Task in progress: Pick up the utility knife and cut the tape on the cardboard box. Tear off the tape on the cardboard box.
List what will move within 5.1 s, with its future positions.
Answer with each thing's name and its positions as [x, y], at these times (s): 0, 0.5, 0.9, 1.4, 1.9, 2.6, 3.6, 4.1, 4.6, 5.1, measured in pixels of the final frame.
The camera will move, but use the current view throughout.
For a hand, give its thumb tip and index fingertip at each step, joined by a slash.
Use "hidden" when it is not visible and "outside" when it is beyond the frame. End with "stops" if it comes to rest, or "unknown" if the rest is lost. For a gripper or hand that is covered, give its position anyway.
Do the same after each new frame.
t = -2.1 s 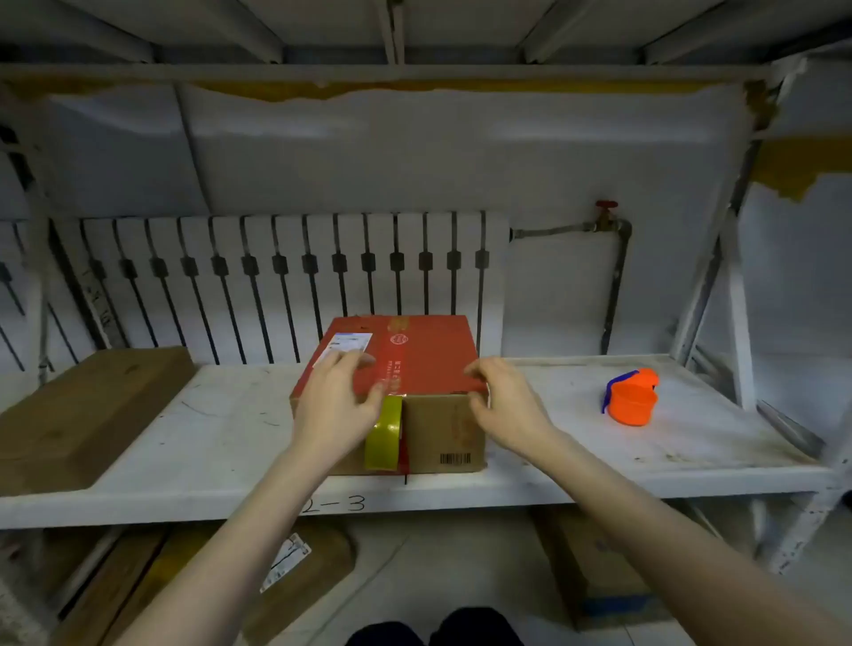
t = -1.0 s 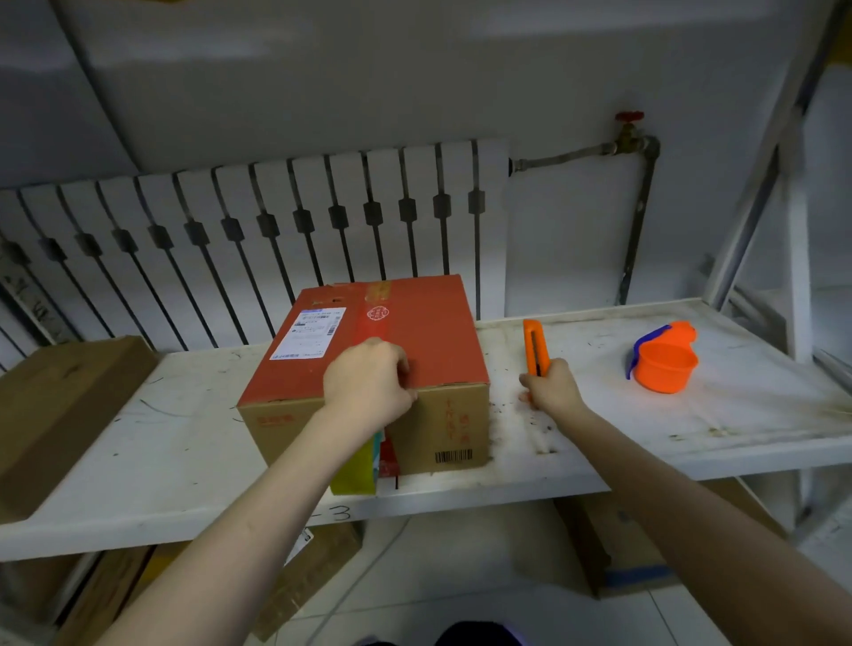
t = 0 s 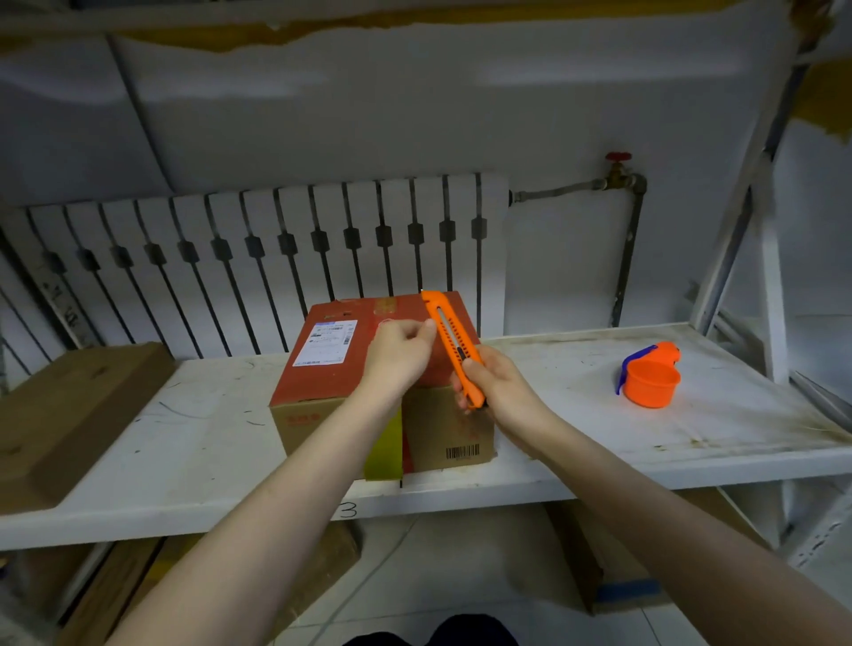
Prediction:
orange utility knife: [454, 349] [425, 350] [411, 358] [365, 361] [363, 371] [363, 381] [451, 428] [459, 372] [434, 362] [434, 362]
yellowish roll of clear tape: [383, 445] [383, 445] [383, 445] [377, 440] [376, 438] [385, 488] [379, 492] [377, 489] [375, 486] [357, 504]
left hand: [432, 318]/[444, 335] [408, 327]/[428, 340] [397, 332]/[411, 349] [387, 400]/[384, 417] [386, 413]/[397, 432] [393, 447]/[382, 444] [399, 438]/[386, 436] [397, 444]/[385, 437] [393, 440]/[386, 431] [384, 460]/[374, 452]
right hand: [460, 355]/[447, 358] [434, 353]/[426, 367] [416, 355]/[409, 379] [378, 366]/[394, 386] [372, 371]/[389, 385] [370, 381]/[386, 394] [459, 434]/[468, 424] [472, 381]/[482, 378] [403, 404]/[416, 420] [389, 417]/[393, 429]

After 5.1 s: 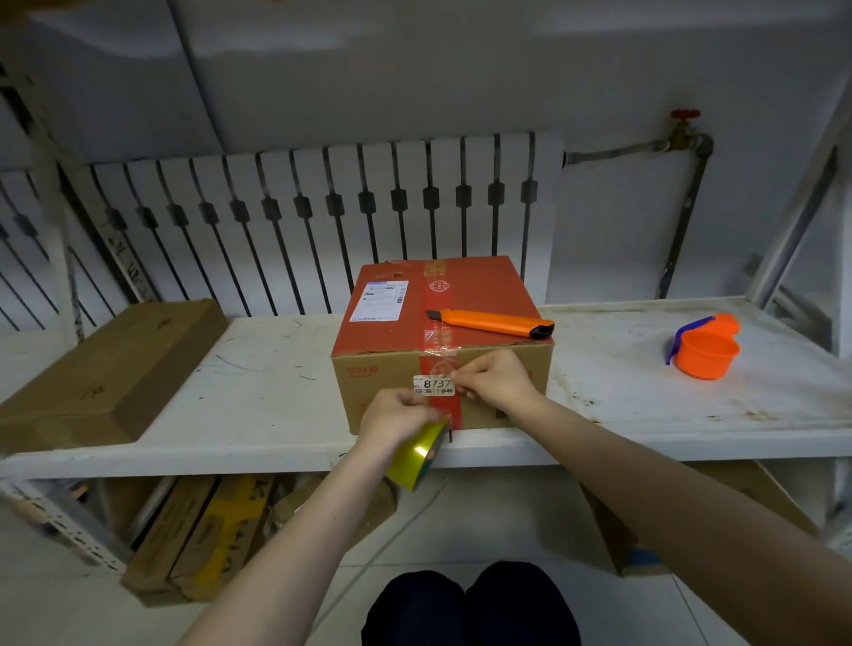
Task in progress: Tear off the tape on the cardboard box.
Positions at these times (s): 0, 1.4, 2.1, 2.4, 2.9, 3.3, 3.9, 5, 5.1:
yellowish roll of clear tape: [417, 452] [358, 314] stops
left hand: [443, 412]/[432, 405] [417, 357]/[428, 321] [433, 340]/[417, 330] [433, 345]/[419, 331] [444, 353]/[418, 339] [440, 357]/[418, 338] [437, 364]/[419, 340] [430, 367]/[417, 338] [431, 369]/[417, 339]
right hand: [447, 372]/[452, 384] [453, 376]/[457, 387] [443, 375]/[451, 384] [441, 382]/[451, 390] [448, 390]/[457, 398] [466, 345]/[463, 348] [452, 371]/[460, 348] [439, 381]/[458, 342] [442, 380]/[458, 349]

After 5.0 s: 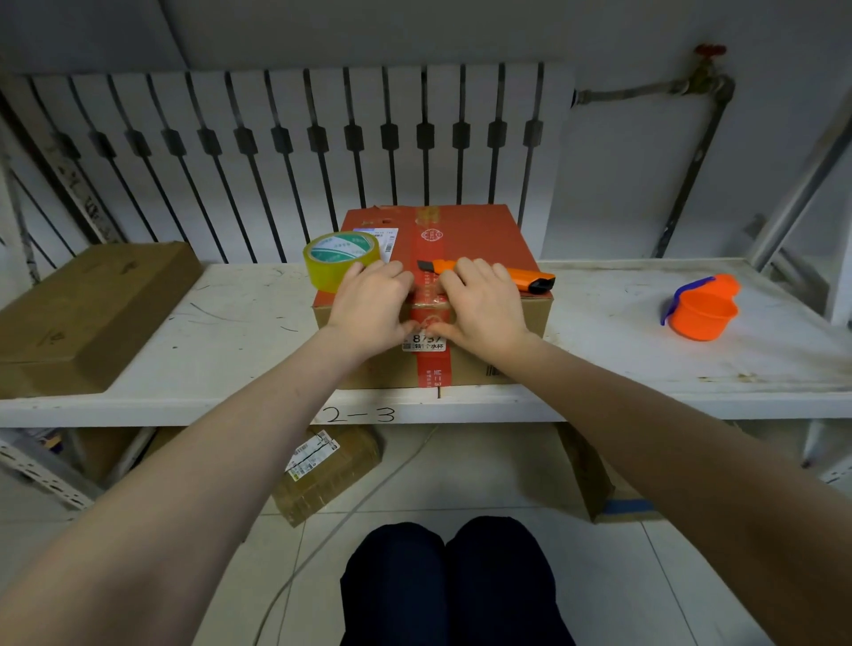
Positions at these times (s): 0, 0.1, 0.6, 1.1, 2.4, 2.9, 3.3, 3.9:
left hand: [421, 320]/[408, 289] [423, 322]/[408, 290] [427, 311]/[409, 292] [417, 308]/[410, 287] [412, 308]/[415, 284] [416, 312]/[414, 278] [427, 302]/[416, 288] [422, 297]/[416, 280]
right hand: [431, 335]/[452, 294] [433, 335]/[451, 301] [439, 327]/[446, 289] [450, 335]/[450, 295] [432, 321]/[430, 285] [443, 311]/[445, 283] [438, 311]/[443, 290] [426, 303]/[435, 289]

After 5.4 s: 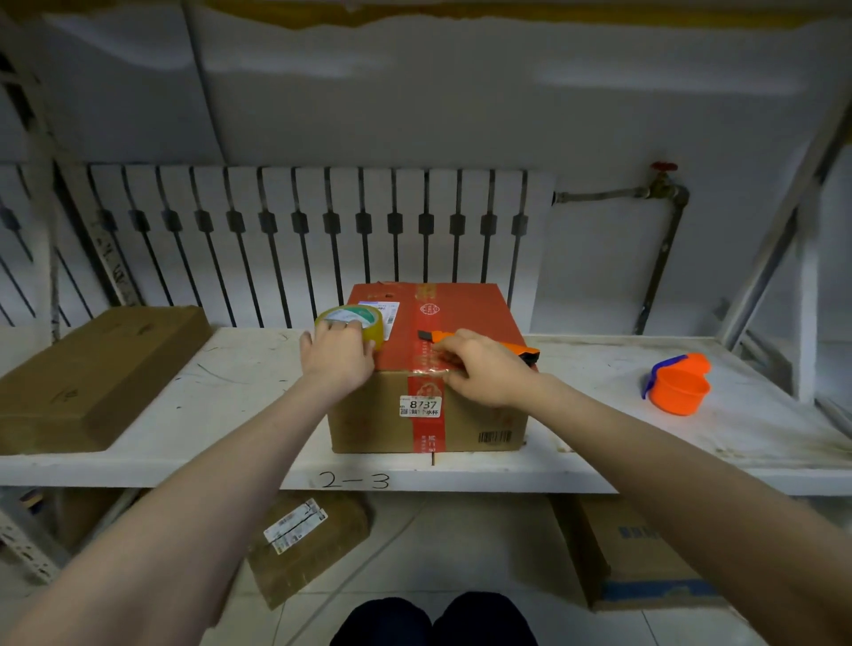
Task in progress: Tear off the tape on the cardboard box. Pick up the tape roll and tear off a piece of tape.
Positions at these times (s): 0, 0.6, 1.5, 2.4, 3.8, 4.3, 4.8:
yellowish roll of clear tape: [350, 329] [440, 309] [440, 323] [420, 377] [390, 325] [387, 320] [392, 318]
left hand: [371, 341]/[355, 322] [431, 314]/[439, 308] [438, 320]/[443, 313] [450, 356]/[418, 337] [388, 249]/[386, 251] [398, 248]/[395, 247] [401, 244]/[397, 245]
right hand: [439, 374]/[430, 348] [448, 290]/[459, 257] [458, 283]/[460, 287] [474, 302]/[471, 313] [404, 223]/[398, 226] [434, 212]/[432, 221] [414, 247]/[417, 242]

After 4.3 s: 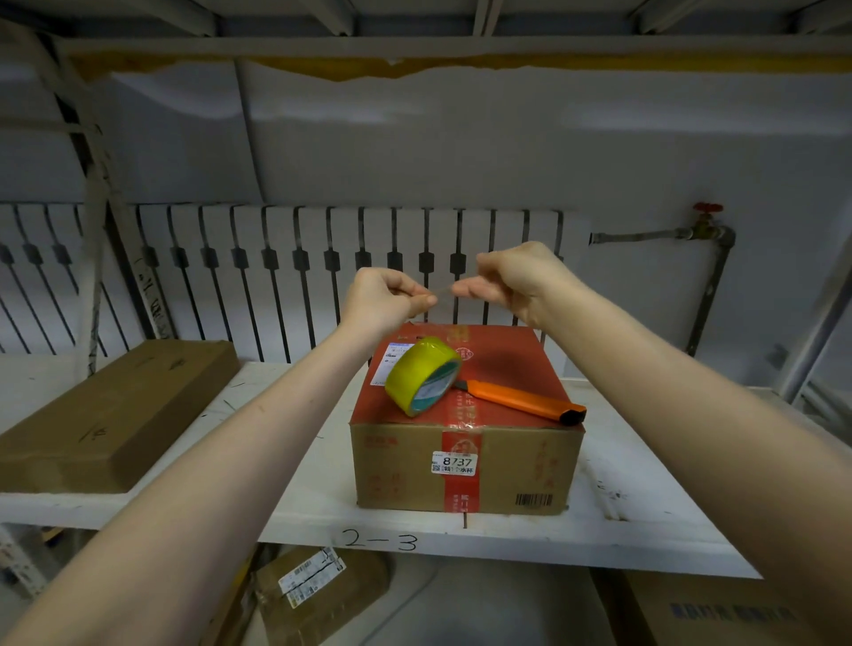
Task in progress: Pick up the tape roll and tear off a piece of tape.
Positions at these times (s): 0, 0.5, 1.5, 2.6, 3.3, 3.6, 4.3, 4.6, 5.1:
left hand: [437, 298]/[434, 298] [440, 294]/[435, 295] [426, 295]/[426, 283] [426, 296]/[426, 287] [420, 296]/[420, 288] [421, 300]/[419, 290] [436, 294]/[430, 295] [430, 279]/[424, 287] [432, 287]/[425, 292]
right hand: [476, 263]/[472, 270] [454, 298]/[455, 291] [440, 289]/[439, 283] [443, 262]/[438, 283] [433, 288]/[432, 291] [435, 287]/[432, 290] [425, 283]/[424, 293] [426, 278]/[424, 287] [431, 278]/[428, 286]

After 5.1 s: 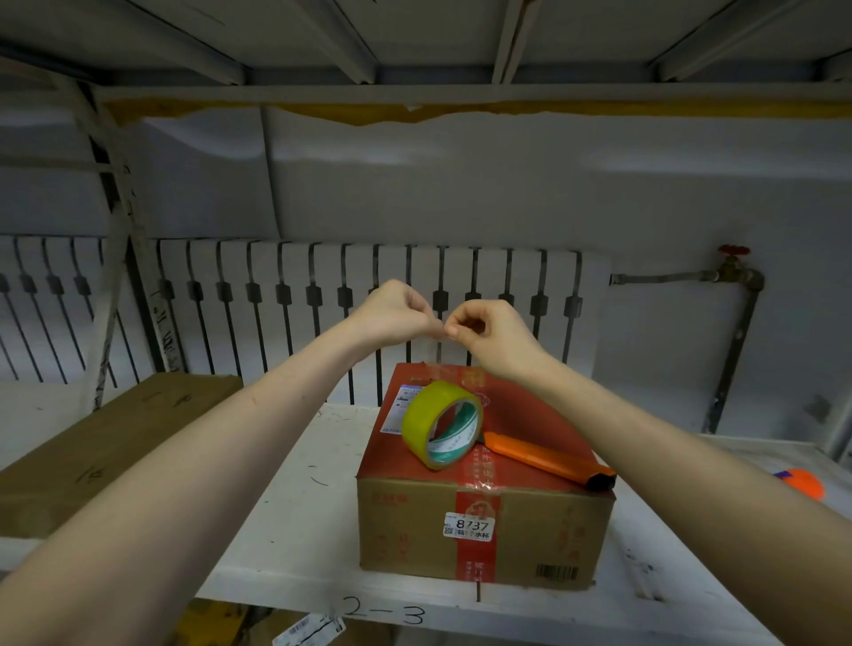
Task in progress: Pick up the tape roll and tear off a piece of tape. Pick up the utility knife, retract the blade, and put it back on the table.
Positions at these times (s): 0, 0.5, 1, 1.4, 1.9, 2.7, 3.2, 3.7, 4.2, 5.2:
orange utility knife: [546, 459] [546, 459] [546, 459] [546, 459] [546, 459] [546, 459] [546, 459] [539, 458] [539, 461] [507, 427]
yellowish roll of clear tape: [442, 424] [451, 424] [445, 425] [447, 424] [476, 461] [575, 470] [686, 451] [695, 515] stops
left hand: [447, 334]/[440, 339] [418, 325]/[423, 326] [441, 332]/[440, 340] [472, 444]/[464, 424] [510, 464]/[510, 441] [593, 462]/[599, 437] [619, 424]/[615, 437] [561, 445]/[571, 446] [562, 455]/[564, 448] [503, 411]/[553, 450]
right hand: [447, 325]/[443, 333] [469, 326]/[466, 334] [450, 341]/[455, 348] [453, 343]/[452, 345] [493, 443]/[483, 427] [638, 517]/[623, 478] [692, 500]/[684, 476] [680, 521]/[680, 520] [634, 444]/[630, 439] [566, 446]/[520, 465]

